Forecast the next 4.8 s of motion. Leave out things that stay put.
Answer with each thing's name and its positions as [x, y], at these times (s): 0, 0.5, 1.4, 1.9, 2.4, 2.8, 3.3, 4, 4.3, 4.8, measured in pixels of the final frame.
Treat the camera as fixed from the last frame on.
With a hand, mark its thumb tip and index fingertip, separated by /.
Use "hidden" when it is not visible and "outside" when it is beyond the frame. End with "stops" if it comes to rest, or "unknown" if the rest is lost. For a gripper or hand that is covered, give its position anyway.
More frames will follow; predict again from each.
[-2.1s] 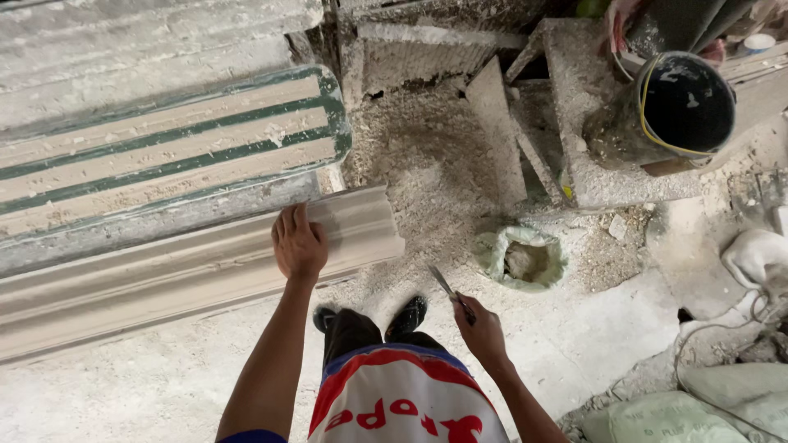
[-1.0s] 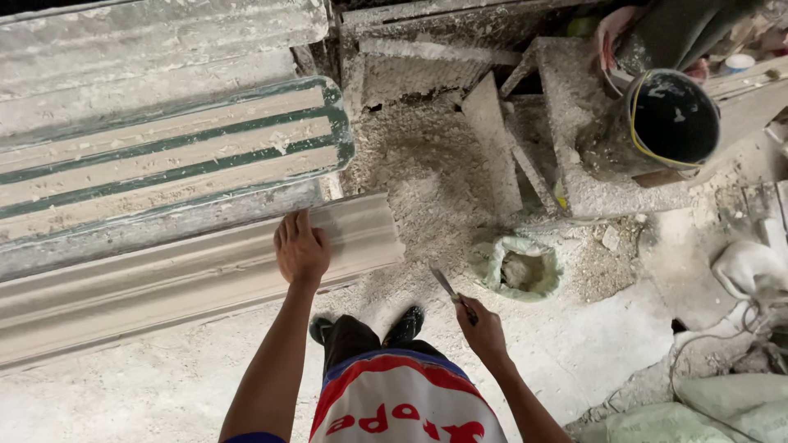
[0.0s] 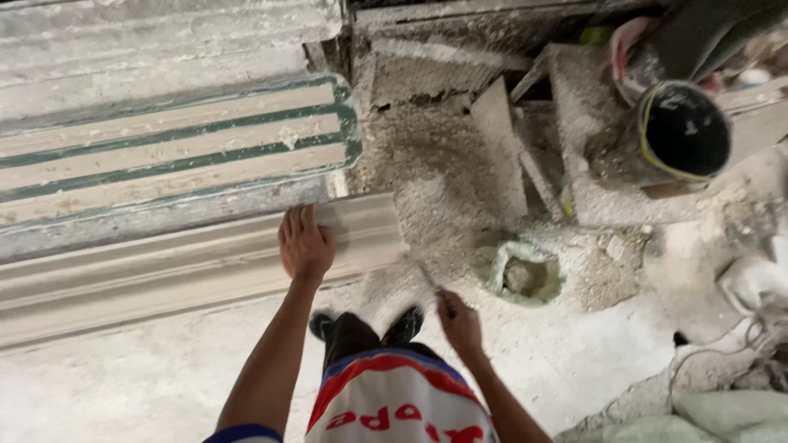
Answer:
metal putty knife with dark handle: [433, 285] [452, 303] [427, 278] [450, 285] [452, 300] [442, 273] [422, 234] [438, 231] [446, 230] [425, 242]
right hand: [441, 302]/[444, 293] [447, 305]/[451, 294] [442, 299]/[445, 292] [450, 302]/[453, 295] [446, 302]/[449, 291] [446, 282]/[448, 274] [435, 253]/[436, 245] [437, 261]/[434, 264] [432, 264]/[431, 271] [416, 276]/[422, 279]

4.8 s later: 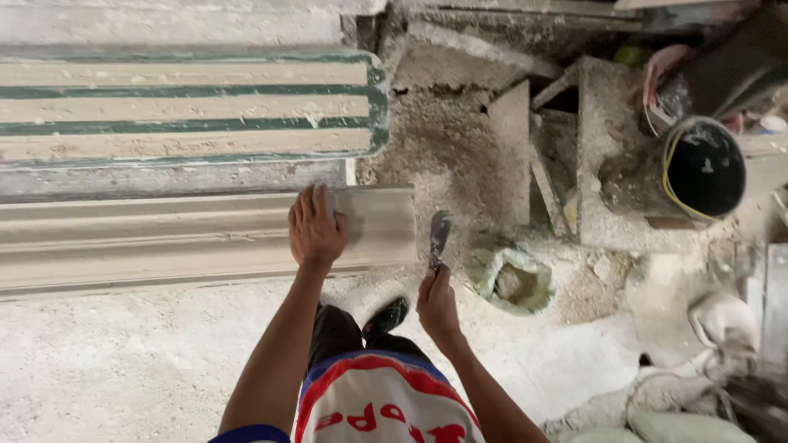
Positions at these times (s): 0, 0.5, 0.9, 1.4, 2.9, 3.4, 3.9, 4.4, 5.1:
metal putty knife with dark handle: [437, 247] [409, 280] [419, 263] [442, 246] outside outside outside outside outside
left hand: [336, 213]/[319, 186] [337, 210]/[322, 183] [339, 209]/[325, 181] [342, 209]/[325, 183] outside outside outside outside outside
right hand: [423, 279]/[427, 283] [414, 297]/[418, 308] [414, 281]/[422, 289] [433, 272]/[438, 274] [92, 396]/[84, 380] outside outside outside outside

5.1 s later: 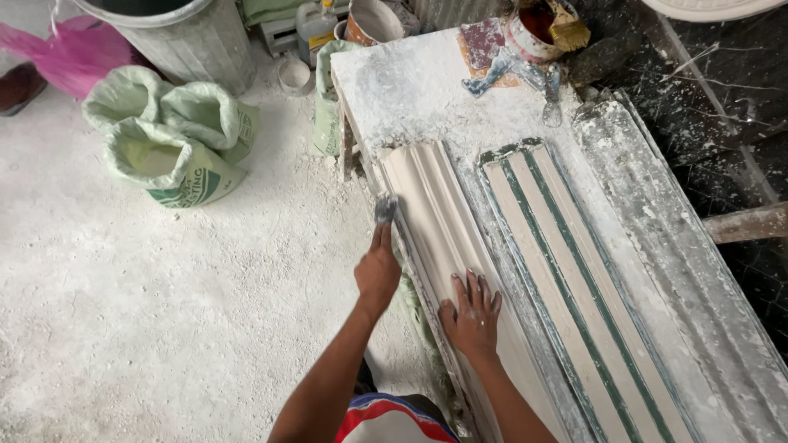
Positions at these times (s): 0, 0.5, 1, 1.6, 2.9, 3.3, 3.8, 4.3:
metal putty knife with dark handle: [384, 218] [390, 228] [370, 178] [356, 283] [370, 219] [373, 227] [390, 272] [415, 374]
left hand: [382, 263]/[385, 231] [384, 243]/[386, 213] [374, 213]/[372, 187] [351, 302]/[345, 290] [345, 210]/[359, 217] [348, 214]/[357, 223] [368, 262]/[379, 270] [395, 366]/[389, 364]
right hand: [448, 302]/[456, 277] [448, 301]/[457, 275] [447, 302]/[455, 276] [431, 311]/[455, 277] [410, 312]/[460, 315] [423, 343]/[468, 354] [428, 371]/[475, 375] outside

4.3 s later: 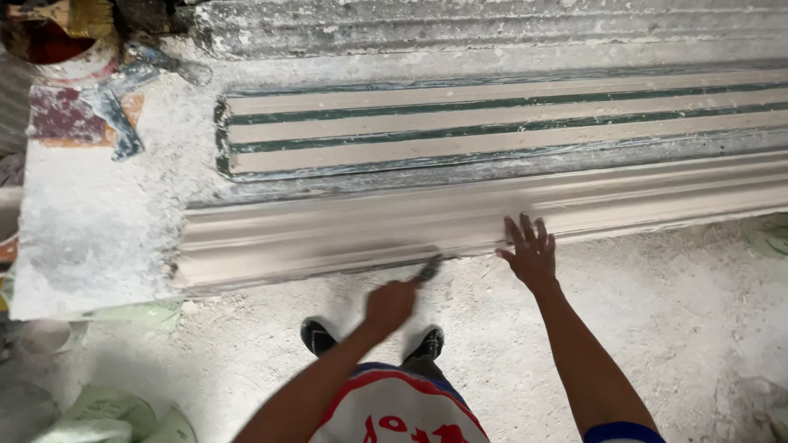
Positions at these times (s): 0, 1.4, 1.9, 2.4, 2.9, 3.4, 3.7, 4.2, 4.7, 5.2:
metal putty knife with dark handle: [424, 273] [552, 253] [576, 256] [601, 250] [632, 257] [638, 256] [631, 258] [704, 248] [782, 244] [786, 244]
left hand: [414, 289]/[411, 294] [540, 274]/[546, 265] [567, 274]/[567, 266] [589, 266]/[592, 258] [621, 280]/[624, 271] [632, 276]/[631, 267] [625, 279]/[624, 270] [699, 265]/[695, 258] [778, 263]/[768, 252] [778, 261]/[777, 254]
right hand: [496, 253]/[509, 219] [569, 248]/[590, 216] [609, 242]/[627, 208] [646, 241]/[665, 209] [661, 246]/[683, 211] [668, 246]/[687, 211] [697, 240]/[716, 208] [752, 231]/[773, 201] [777, 230]/outside outside

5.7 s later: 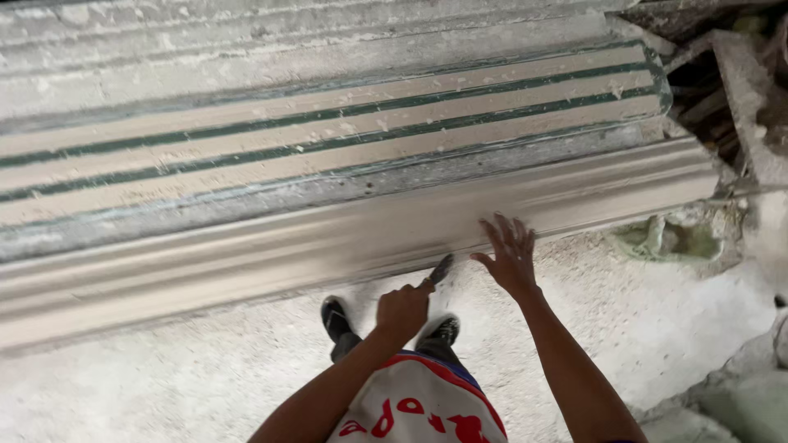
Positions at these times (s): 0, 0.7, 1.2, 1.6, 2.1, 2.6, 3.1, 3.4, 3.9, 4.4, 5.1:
metal putty knife with dark handle: [436, 274] [442, 278] [471, 272] [508, 268] [545, 255] [580, 250] [623, 240] [587, 251] [636, 239] [688, 230] [701, 226]
left hand: [420, 298]/[426, 285] [430, 303]/[433, 292] [462, 301]/[462, 286] [496, 289]/[503, 280] [537, 279]/[538, 269] [573, 271]/[570, 263] [614, 260]/[614, 253] [581, 273]/[580, 267] [640, 255]/[635, 247] [675, 250]/[677, 244] [695, 244]/[689, 240]
right hand: [473, 258]/[486, 221] [532, 243]/[546, 203] [535, 244]/[548, 205] [550, 246]/[566, 206] [592, 233]/[606, 193] [638, 223]/[650, 186] [639, 225]/[655, 189] [656, 226]/[690, 202] [647, 244]/[650, 225] [669, 262]/[663, 247] [683, 275]/[671, 269]

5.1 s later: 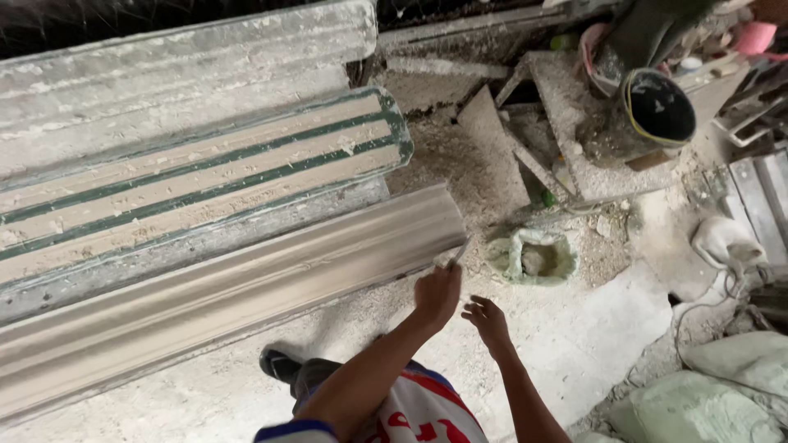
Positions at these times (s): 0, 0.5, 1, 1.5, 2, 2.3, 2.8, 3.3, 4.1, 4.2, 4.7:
metal putty knife with dark handle: [457, 257] [414, 300] outside outside outside outside outside outside outside outside outside
left hand: [450, 277]/[448, 273] [398, 319]/[416, 293] outside outside outside outside outside outside outside outside outside
right hand: [473, 302]/[471, 295] [449, 300]/[449, 305] [335, 346]/[353, 344] outside outside outside outside outside outside outside outside

